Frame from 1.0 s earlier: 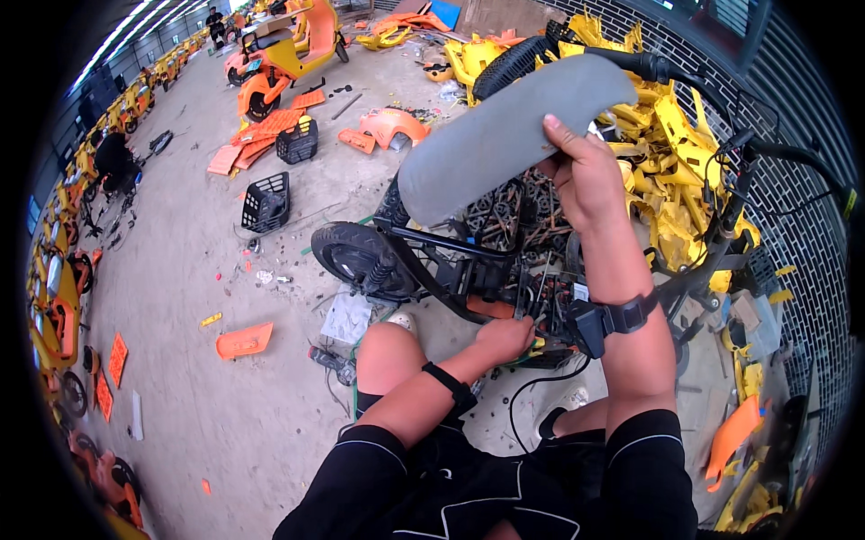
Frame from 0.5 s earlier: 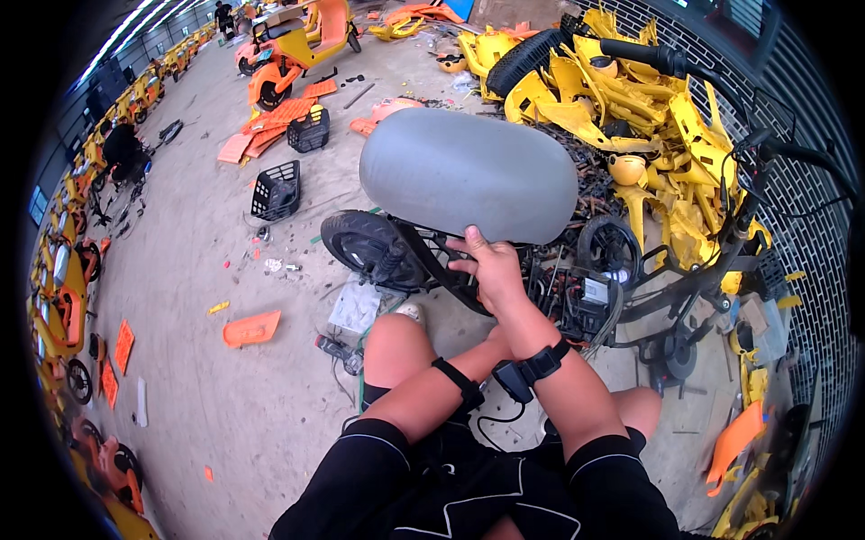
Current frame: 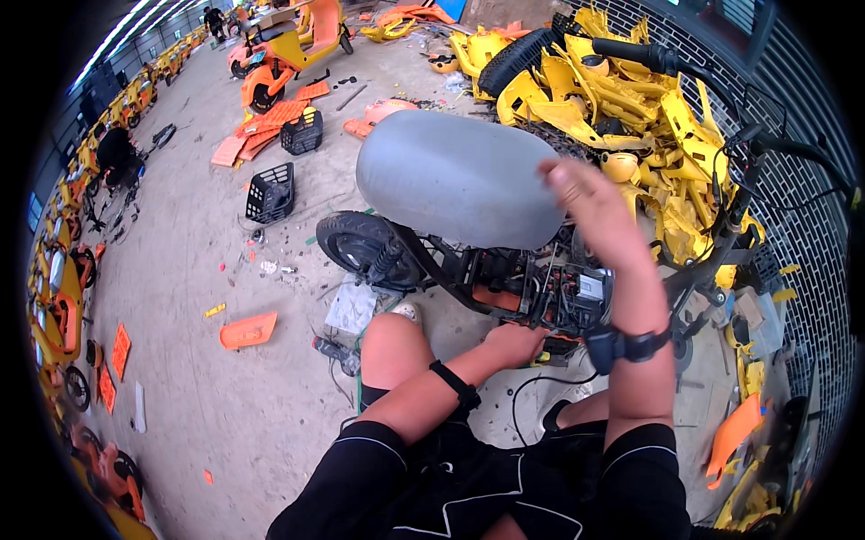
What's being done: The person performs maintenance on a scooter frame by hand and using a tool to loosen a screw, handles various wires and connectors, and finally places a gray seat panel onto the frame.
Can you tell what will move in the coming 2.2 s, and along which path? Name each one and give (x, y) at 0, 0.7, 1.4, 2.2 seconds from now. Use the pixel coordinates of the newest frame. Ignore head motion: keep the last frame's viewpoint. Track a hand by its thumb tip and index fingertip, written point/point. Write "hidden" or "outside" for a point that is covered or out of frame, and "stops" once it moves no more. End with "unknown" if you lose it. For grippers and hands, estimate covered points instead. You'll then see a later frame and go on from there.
gray seat panel: (461, 180) (461, 180) (463, 184) (441, 187)
pliers with green and yellow handles: (549, 351) (540, 356) (531, 361) (467, 328)
left hand: (541, 344)/(533, 340) (525, 346)/(533, 327) (530, 354)/(520, 353) (454, 293)/(441, 306)
right hand: (556, 174)/(546, 169) (230, 122)/(238, 80) (550, 150)/(552, 166) (540, 156)/(557, 154)

